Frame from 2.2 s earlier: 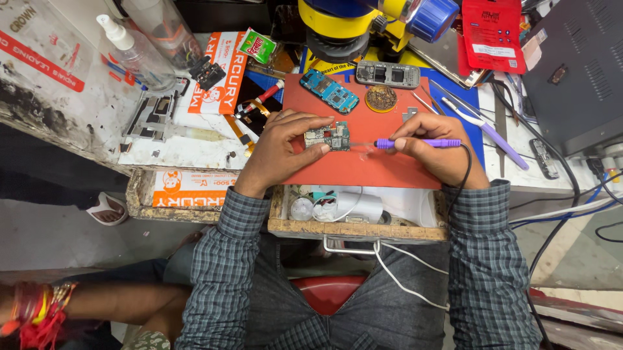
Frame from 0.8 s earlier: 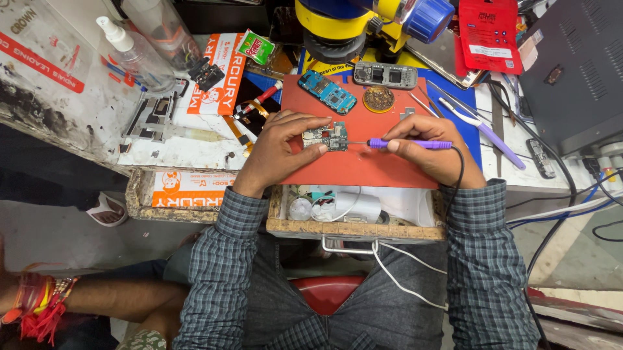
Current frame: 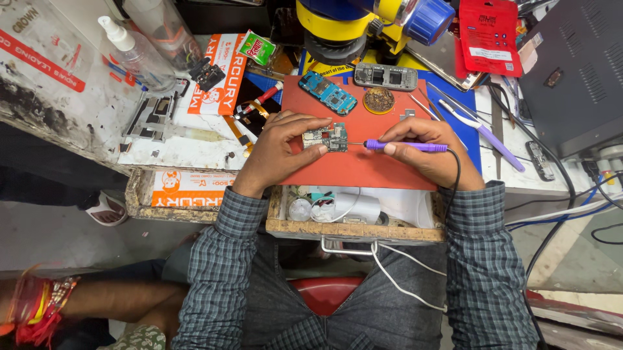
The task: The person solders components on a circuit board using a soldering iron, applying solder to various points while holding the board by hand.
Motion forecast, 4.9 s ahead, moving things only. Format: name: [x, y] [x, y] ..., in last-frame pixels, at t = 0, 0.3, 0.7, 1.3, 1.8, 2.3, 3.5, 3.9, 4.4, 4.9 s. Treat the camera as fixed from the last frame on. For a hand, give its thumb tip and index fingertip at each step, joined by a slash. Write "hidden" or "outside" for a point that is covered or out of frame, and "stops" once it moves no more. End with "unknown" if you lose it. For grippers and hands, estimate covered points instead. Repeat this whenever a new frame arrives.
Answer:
small circuit board with silver shields: [326, 138] [327, 140] [325, 131] [324, 131] [325, 132] [325, 128] [324, 129] [324, 130] [323, 128] [317, 128]
left hand: [325, 152]/[327, 124] [325, 152]/[328, 124] [323, 146]/[329, 116] [323, 144]/[330, 114] [323, 145]/[331, 114] [325, 144]/[331, 111] [323, 145]/[330, 111] [324, 146]/[329, 113] [321, 144]/[325, 116] [316, 142]/[322, 111]
right hand: [388, 150]/[384, 145] [390, 149]/[386, 145] [395, 142]/[391, 138] [393, 138]/[388, 136] [394, 139]/[389, 137] [394, 138]/[389, 136] [394, 138]/[388, 133] [394, 138]/[390, 134] [392, 142]/[389, 138] [387, 141]/[383, 137]

